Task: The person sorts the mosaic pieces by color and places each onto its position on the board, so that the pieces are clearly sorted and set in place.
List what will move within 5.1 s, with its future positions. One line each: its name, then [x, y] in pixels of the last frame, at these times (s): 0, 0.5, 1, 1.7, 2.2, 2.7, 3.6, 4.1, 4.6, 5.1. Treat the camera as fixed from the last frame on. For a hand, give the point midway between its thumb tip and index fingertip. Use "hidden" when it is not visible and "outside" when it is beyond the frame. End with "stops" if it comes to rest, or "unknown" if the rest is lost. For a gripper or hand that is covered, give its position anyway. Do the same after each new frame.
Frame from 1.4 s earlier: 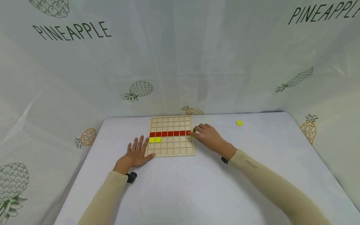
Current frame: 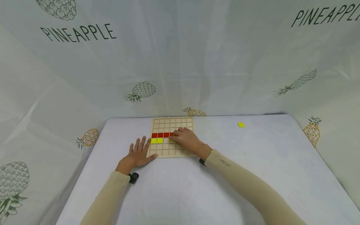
right hand: [172, 141] [166, 142] [165, 144] [165, 143] [166, 144] [172, 144] [218, 135] [238, 133] [245, 130] [244, 127]

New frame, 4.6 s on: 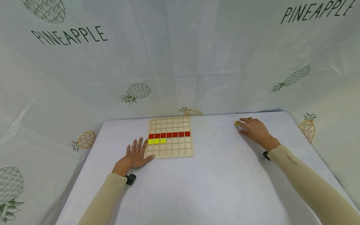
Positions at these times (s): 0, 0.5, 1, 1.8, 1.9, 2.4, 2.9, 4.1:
yellow square mosaic tile: [237, 124] [237, 124] [236, 126] [223, 129] [221, 129] [211, 130] [200, 133] [176, 139]
right hand: [241, 128] [240, 125] [239, 128] [228, 130] [225, 131] [215, 133] [202, 137] [179, 142]

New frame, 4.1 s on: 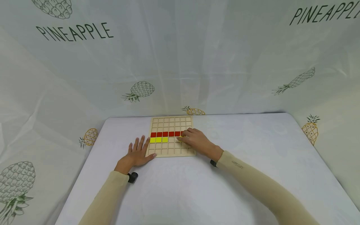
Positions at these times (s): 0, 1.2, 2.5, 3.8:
yellow square mosaic tile: [179, 138] [170, 139] stops
right hand: [181, 142] [171, 141] [174, 144] [214, 145]

